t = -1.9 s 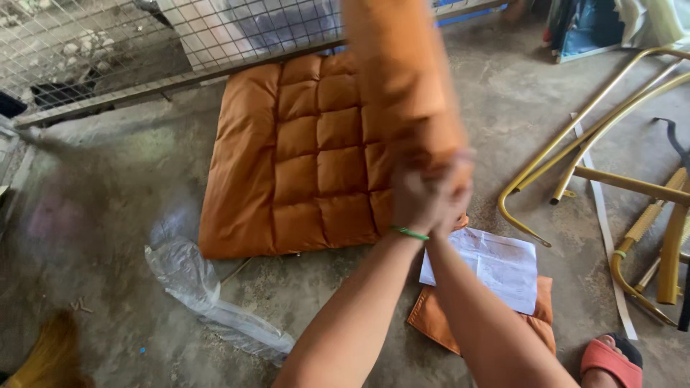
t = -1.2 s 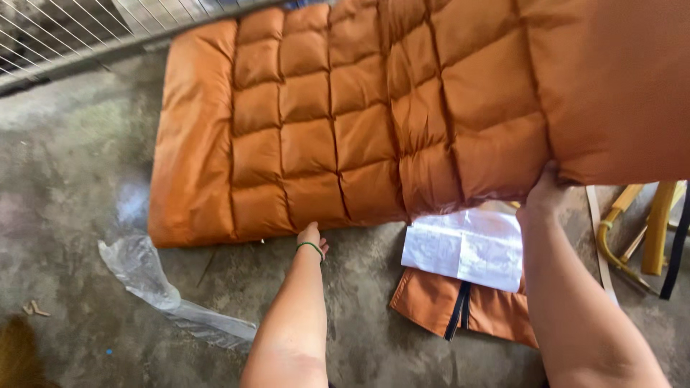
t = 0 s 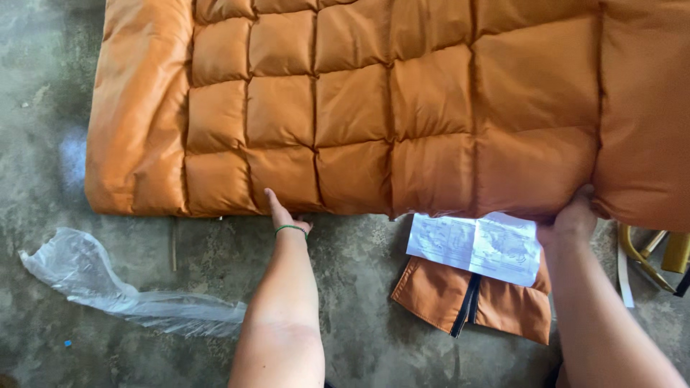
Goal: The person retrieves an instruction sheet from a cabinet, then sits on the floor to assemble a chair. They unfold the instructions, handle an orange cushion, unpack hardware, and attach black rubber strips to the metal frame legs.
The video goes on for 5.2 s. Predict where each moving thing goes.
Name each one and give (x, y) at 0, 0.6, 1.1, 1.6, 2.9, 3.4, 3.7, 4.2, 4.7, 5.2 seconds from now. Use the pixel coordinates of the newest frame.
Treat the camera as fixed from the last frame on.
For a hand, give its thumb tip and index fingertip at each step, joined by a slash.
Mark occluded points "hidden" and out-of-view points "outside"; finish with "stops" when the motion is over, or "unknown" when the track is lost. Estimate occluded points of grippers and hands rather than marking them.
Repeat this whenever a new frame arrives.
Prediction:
orange quilted cushion: (377, 102) (360, 102) (388, 96) (388, 120) (233, 115) (268, 118) (248, 105) (180, 88) (118, 102) (118, 113)
white instruction sheet: (474, 244) (474, 244) (474, 244) (474, 244) (474, 244) (505, 253) (498, 228) (542, 99) (293, 176) (319, 161)
left hand: (266, 191)/(277, 203) (251, 210)/(266, 211) (248, 206)/(263, 206) (247, 236)/(266, 239) (393, 259)/(399, 263) (443, 208)/(464, 209) (427, 162)/(442, 153) (320, 212)/(327, 205) (326, 204)/(348, 189) (321, 198)/(340, 198)
right hand: (590, 186)/(571, 180) (580, 171)/(564, 174) (594, 177)/(578, 178) (587, 233)/(565, 228) (516, 328)/(508, 305) (508, 320)/(504, 294) (494, 293)/(505, 266) (507, 230)/(515, 216) (386, 256)/(381, 230) (468, 266)/(451, 236)

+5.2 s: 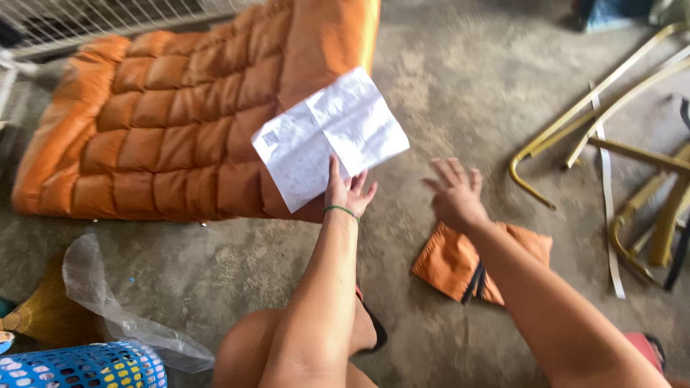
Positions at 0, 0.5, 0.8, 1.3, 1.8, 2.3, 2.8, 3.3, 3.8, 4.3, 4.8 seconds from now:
orange fabric armrest cover: (447, 263) (459, 272) (454, 266) (453, 265) (451, 226) (447, 209) (420, 233) (445, 232) (459, 233) (471, 230) (463, 215)
orange fabric armrest cover: (526, 250) (522, 280) (512, 267) (514, 263) (494, 207) (540, 134) (575, 168) (540, 155) stops
left hand: (331, 160)/(347, 168) (410, 201)/(415, 206) (414, 201)/(418, 202) (420, 214)/(423, 217) (443, 264)/(435, 219) (429, 202)/(425, 198) (401, 213)/(393, 210) (421, 213)/(428, 205) (418, 208)/(419, 211) (436, 210)/(441, 213) (448, 241)/(446, 245)
right hand: (438, 200)/(424, 181) (473, 297)/(481, 309) (458, 270)/(459, 279) (456, 276)/(456, 278) (456, 223)/(460, 228) (539, 177)/(536, 173) (524, 218)/(529, 220) (477, 240)/(477, 233) (504, 233)/(498, 232) (511, 243)/(509, 228) (483, 216)/(475, 206)

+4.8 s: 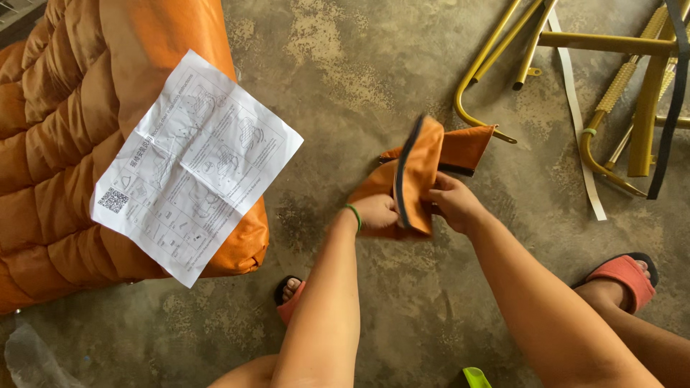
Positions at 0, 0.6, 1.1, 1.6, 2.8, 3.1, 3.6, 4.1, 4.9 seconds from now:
orange fabric armrest cover: (408, 181) (436, 204) (416, 191) (403, 229) (387, 189) (399, 161) (353, 143) (362, 174) (362, 184)
small clear hardware bag: hidden hidden hidden hidden (434, 213) (425, 225) (429, 220) (436, 221) (422, 216)
left hand: (396, 220)/(396, 223) (406, 187)/(403, 196) (380, 193)/(374, 195) (371, 183)/(370, 183) (368, 158)/(382, 157) (398, 193)/(375, 171) (338, 158)/(332, 139) (307, 157)/(308, 155) (346, 188)/(315, 165)
right hand: (428, 186)/(417, 173) (434, 202)/(419, 195) (462, 171)/(461, 159) (409, 200)/(402, 192) (424, 204)/(416, 200) (428, 175)/(421, 173) (428, 242)/(423, 213) (441, 232)/(450, 200) (439, 217)/(437, 213)

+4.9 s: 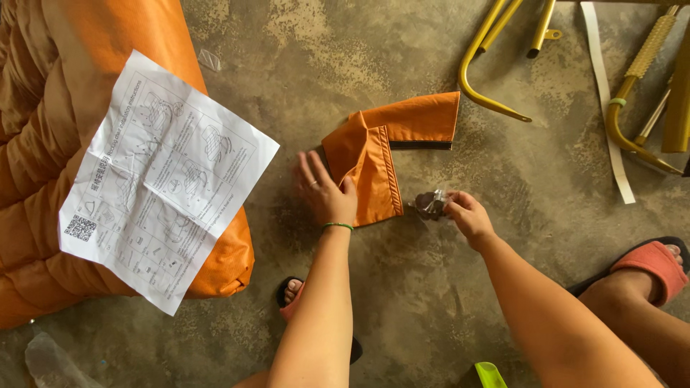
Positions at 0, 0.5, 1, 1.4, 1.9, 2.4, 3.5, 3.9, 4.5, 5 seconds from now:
small clear hardware bag: (430, 204) (469, 181) (557, 374) outside outside outside (386, 324) (384, 263) (387, 249) (391, 249)
left hand: (346, 178)/(311, 155) (440, 176)/(449, 170) (474, 279)/(503, 234) (412, 308)/(434, 278) (406, 312)/(420, 297) (386, 316)/(384, 309) (383, 252)/(376, 242) (364, 203)/(364, 201) (377, 201)/(378, 202) (392, 200)/(389, 202)
right hand: (449, 205)/(447, 200) (505, 188)/(514, 178) (562, 280)/(565, 248) (573, 274)/(559, 277) (563, 378)/(598, 311) (406, 334)/(419, 326) (398, 245)/(404, 235) (377, 193)/(387, 191) (389, 210)/(385, 199) (399, 205)/(390, 193)

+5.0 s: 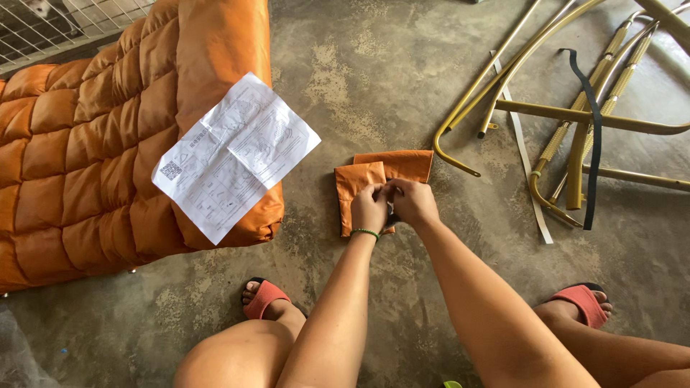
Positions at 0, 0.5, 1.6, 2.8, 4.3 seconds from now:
small clear hardware bag: (389, 211) (405, 238) (396, 218) (405, 218) (399, 215)
left hand: (389, 186)/(386, 191) (403, 207)/(404, 211) (393, 205)/(396, 205) (403, 197)/(399, 200) (398, 198)/(400, 203)
right hand: (394, 189)/(388, 183) (405, 207)/(406, 204) (402, 209)/(403, 198) (409, 198)/(406, 197) (404, 200)/(410, 206)

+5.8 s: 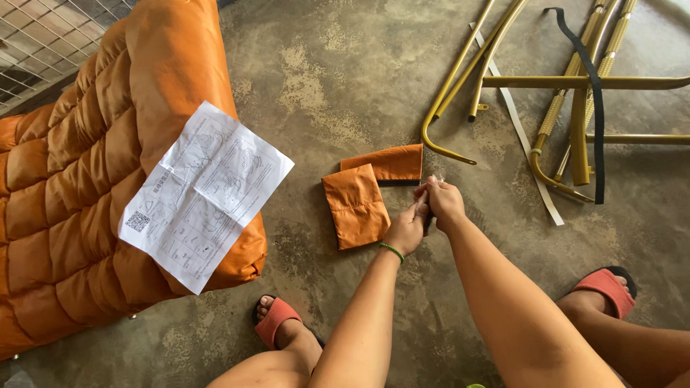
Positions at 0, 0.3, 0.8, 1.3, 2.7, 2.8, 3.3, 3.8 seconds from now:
small clear hardware bag: (430, 203) (451, 219) (474, 228) (454, 231) (433, 251) (428, 248) (424, 239) (424, 239)
long black strap: (596, 88) (596, 88) (596, 88) (596, 88) (596, 88) (596, 88) (596, 88) (589, 21)
left hand: (425, 204)/(428, 193) (453, 223)/(458, 216) (470, 232)/(472, 237) (447, 234)/(451, 227) (419, 242)/(420, 251) (418, 232)/(417, 243) (427, 177)/(411, 173) (442, 174)/(441, 175)
right hand: (433, 177)/(420, 191) (465, 198)/(455, 204) (490, 208)/(486, 206) (468, 203)/(461, 213) (467, 234)/(462, 242) (470, 233)/(466, 240) (548, 157)/(553, 153) (554, 147)/(567, 140)

